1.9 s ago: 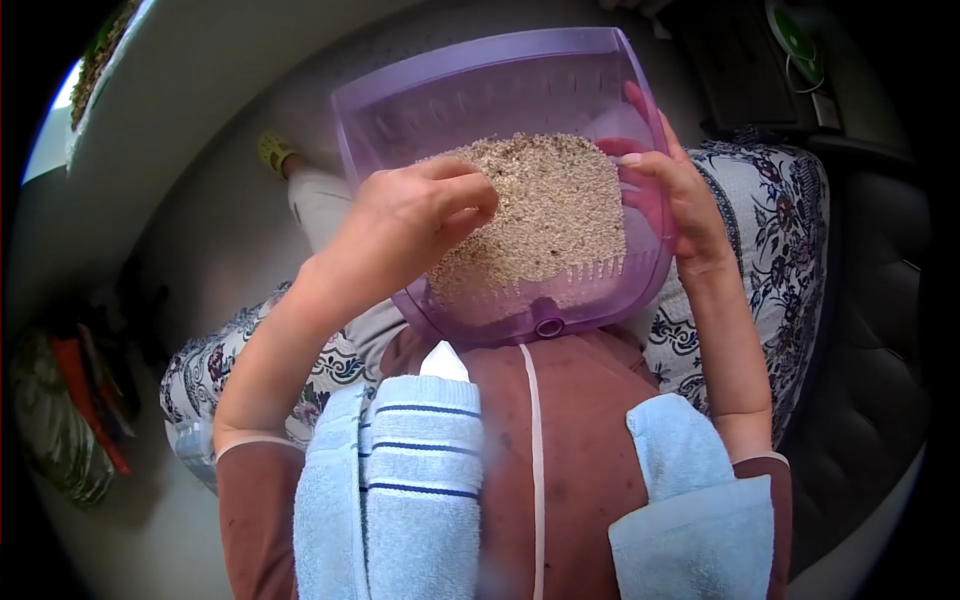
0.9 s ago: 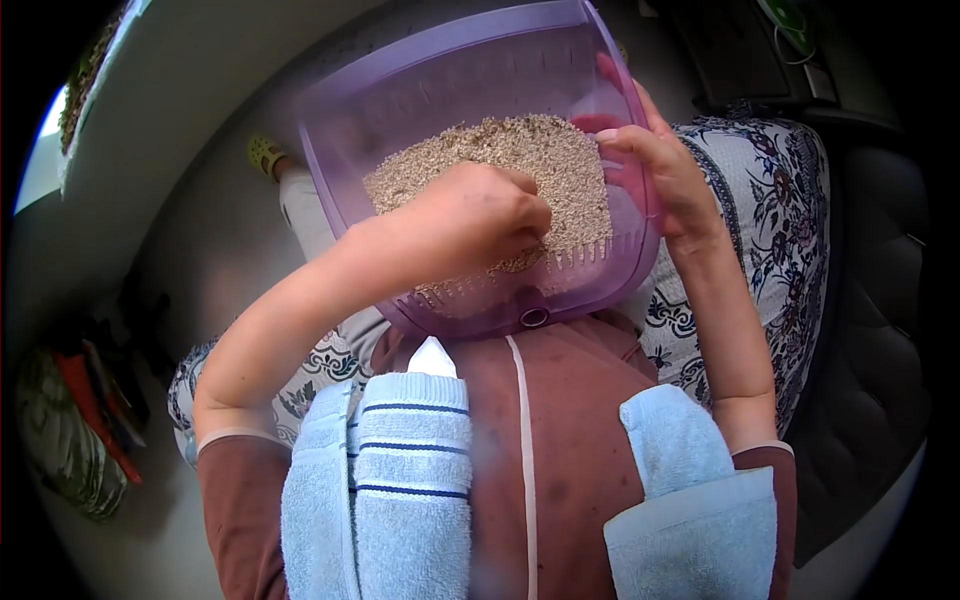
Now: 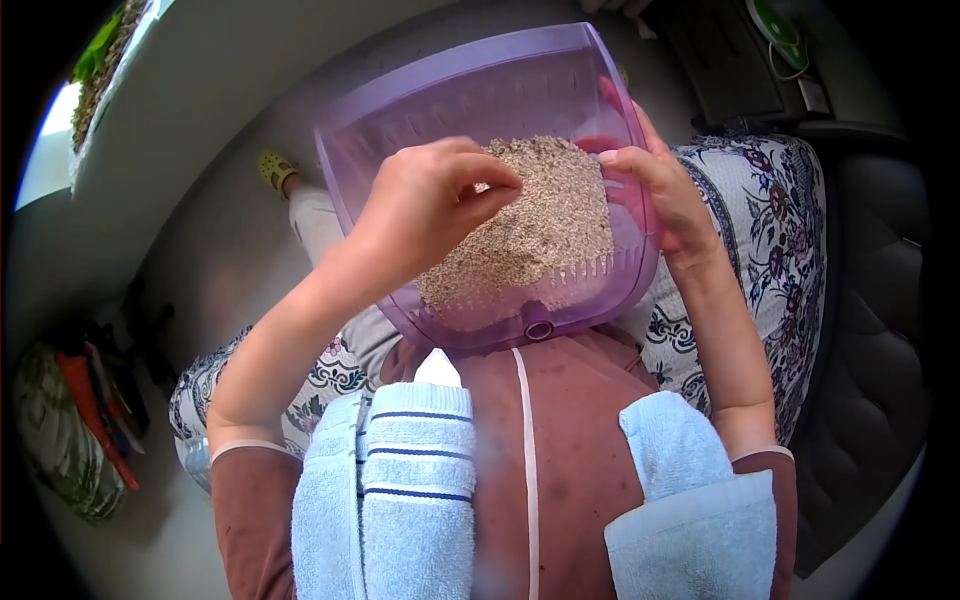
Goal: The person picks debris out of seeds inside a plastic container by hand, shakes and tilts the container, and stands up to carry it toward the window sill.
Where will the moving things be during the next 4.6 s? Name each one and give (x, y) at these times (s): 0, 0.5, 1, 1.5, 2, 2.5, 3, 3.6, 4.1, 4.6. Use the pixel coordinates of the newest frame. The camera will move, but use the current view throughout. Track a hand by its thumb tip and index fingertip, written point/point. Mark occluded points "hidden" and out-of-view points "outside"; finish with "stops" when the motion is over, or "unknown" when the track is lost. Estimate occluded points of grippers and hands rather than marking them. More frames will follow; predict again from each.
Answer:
left hand: (511, 192)/(508, 186) (221, 100)/(220, 65) (515, 277)/(523, 264) (488, 214)/(485, 203) (273, 136)/(273, 95) (454, 275)/(459, 260) (452, 238)/(437, 232) (443, 198)/(456, 185) (487, 220)/(487, 210) (469, 185)/(501, 209)

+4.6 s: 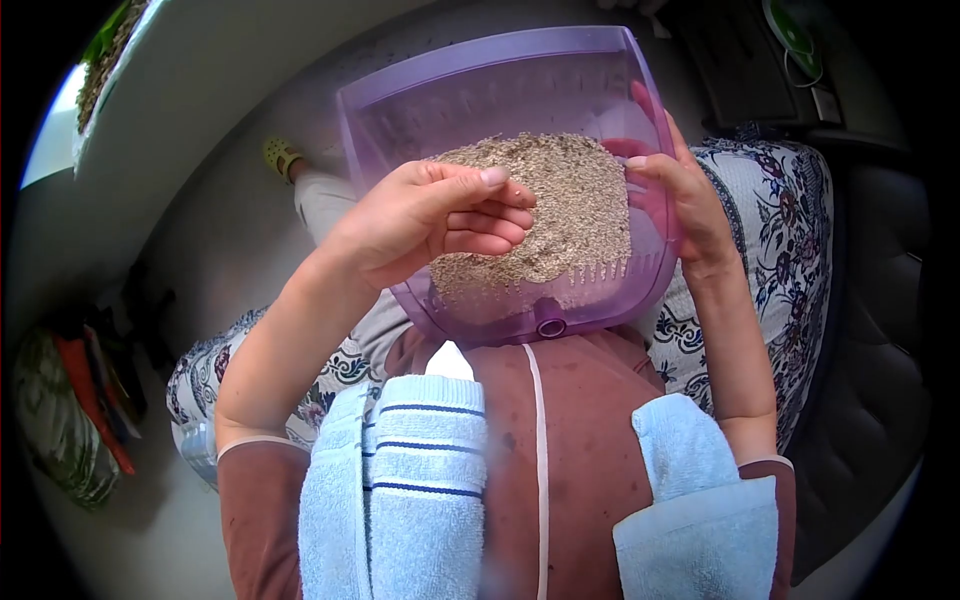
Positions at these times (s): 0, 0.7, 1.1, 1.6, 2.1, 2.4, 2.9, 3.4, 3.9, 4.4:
left hand: (492, 171)/(522, 198) (494, 212)/(498, 208) (287, 67)/(254, 34) (548, 135)/(549, 127) (556, 133)/(562, 127) (528, 124)/(530, 121) (499, 117)/(518, 127) (508, 155)/(524, 122) (521, 160)/(535, 151) (495, 113)/(528, 127)

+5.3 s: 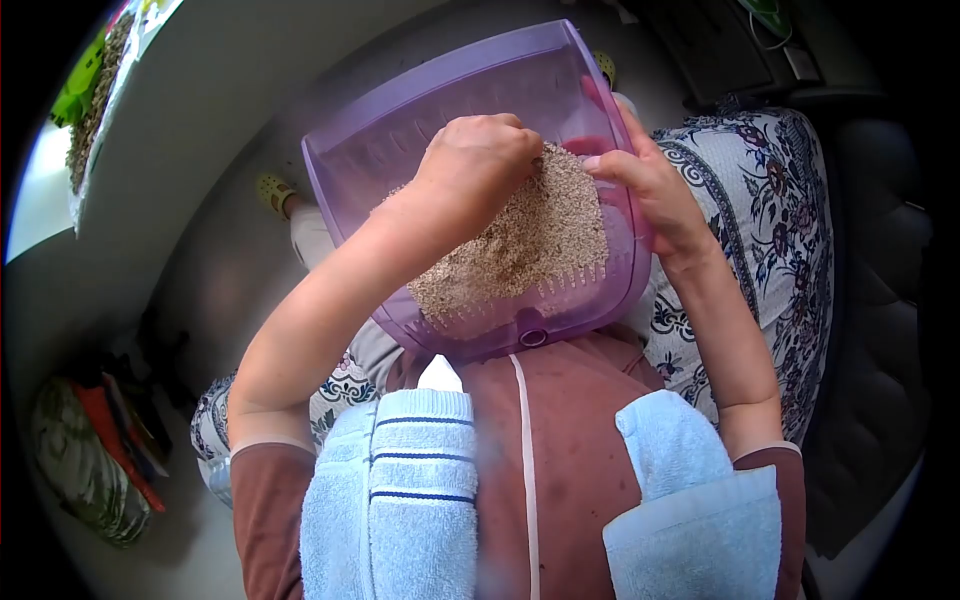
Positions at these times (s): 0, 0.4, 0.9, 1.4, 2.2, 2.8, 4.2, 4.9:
left hand: (525, 164)/(526, 150) (513, 169)/(519, 173) (477, 179)/(495, 179) (474, 204)/(480, 175) (439, 169)/(476, 168) (440, 196)/(457, 189) (527, 156)/(531, 141) (513, 155)/(508, 159)

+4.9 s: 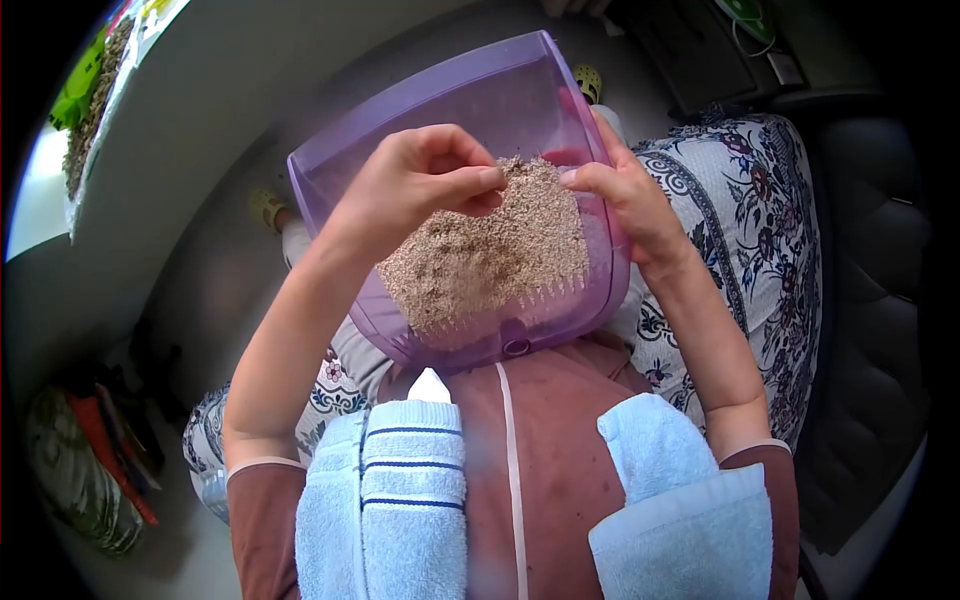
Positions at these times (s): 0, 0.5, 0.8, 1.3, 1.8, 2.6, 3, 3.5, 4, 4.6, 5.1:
purple plastic dustpan of seeds: (468, 202) (453, 212) (452, 213) (457, 213) (457, 212) (402, 192) (410, 199) (402, 200) (407, 191) (429, 187) (420, 195)
left hand: (497, 169)/(493, 174) (419, 177)/(447, 171) (407, 171)/(446, 179) (422, 205)/(422, 192) (255, 133)/(203, 123) (282, 194)/(303, 168) (294, 205)/(312, 180) (285, 207)/(300, 178) (289, 186)/(304, 160) (314, 192)/(324, 169) (307, 203)/(317, 180)
right hand: (565, 176)/(558, 101) (562, 176)/(551, 104) (562, 176)/(551, 105) (566, 178)/(555, 105) (575, 179)/(561, 107) (479, 159)/(489, 104) (483, 169)/(497, 110) (469, 159)/(486, 110) (492, 144)/(504, 104) (520, 134)/(511, 103) (503, 143)/(508, 101)

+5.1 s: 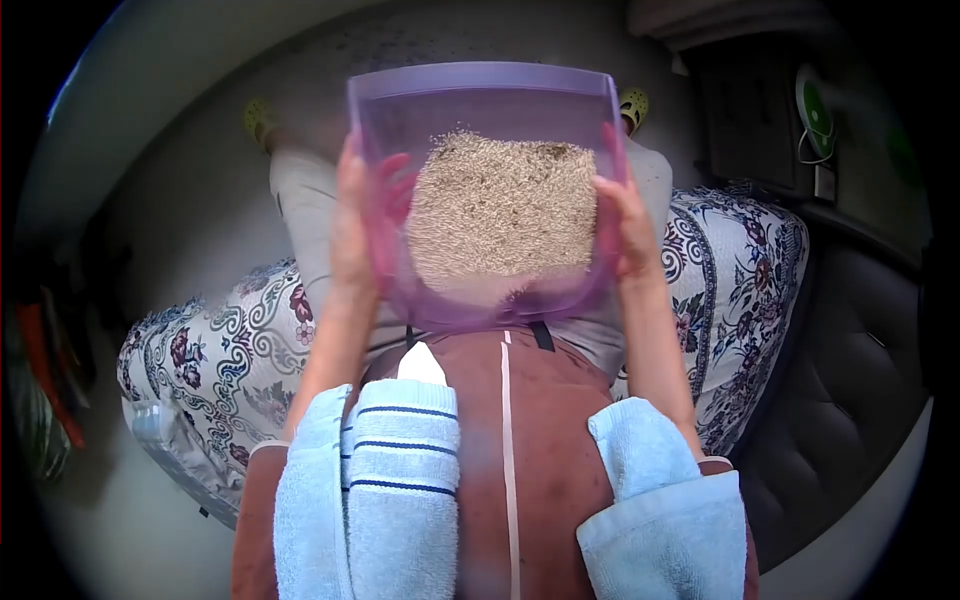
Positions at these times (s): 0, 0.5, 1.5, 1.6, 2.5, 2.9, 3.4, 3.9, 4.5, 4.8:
purple plastic dustpan of seeds: (487, 195) (471, 195) (459, 193) (472, 188) (541, 266) (527, 316) (540, 320) (546, 336) stops
left hand: (356, 159)/(366, 128) (341, 173)/(353, 146) (321, 147)/(341, 121) (340, 142)/(363, 114) (494, 242)/(525, 234) (529, 294)/(556, 285) (506, 314)/(510, 305) (509, 339)/(526, 334) (520, 350)/(532, 344) (487, 326)/(499, 321)
right hand: (592, 178)/(604, 129) (567, 163)/(582, 120) (560, 165)/(573, 129) (571, 157)/(578, 129) (632, 185)/(581, 112) (586, 223)/(519, 142) (606, 236)/(543, 149) (615, 255)/(551, 160) stops

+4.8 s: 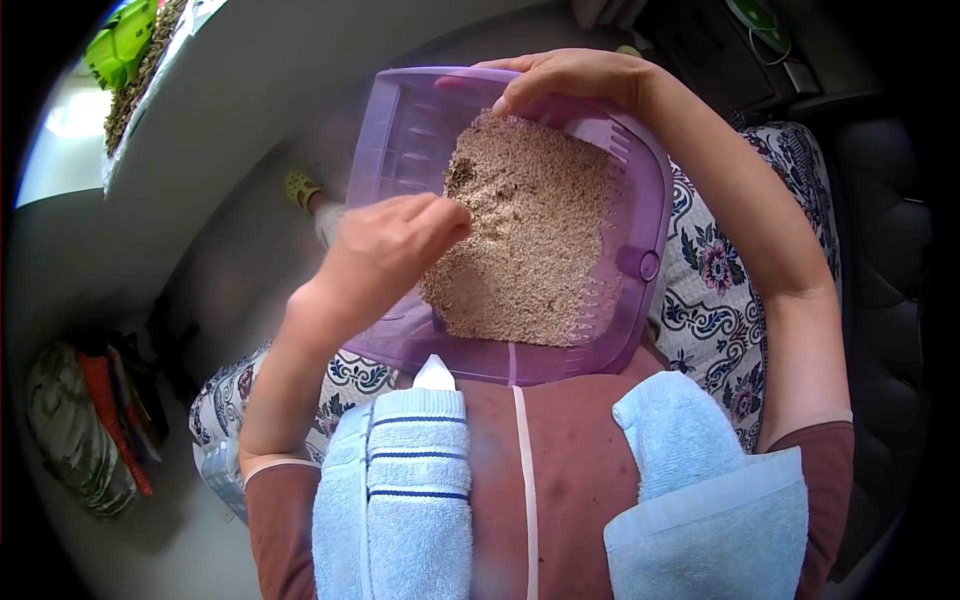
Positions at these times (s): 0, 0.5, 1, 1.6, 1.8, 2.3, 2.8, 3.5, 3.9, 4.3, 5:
left hand: (442, 221)/(448, 211) (477, 238)/(489, 224) (489, 224)/(486, 213) (310, 132)/(307, 108) (453, 216)/(459, 199) (449, 229)/(447, 216) (444, 177)/(445, 159) (449, 171)/(453, 156) (403, 150)/(415, 152) (344, 117)/(364, 109) (362, 108)/(370, 91)

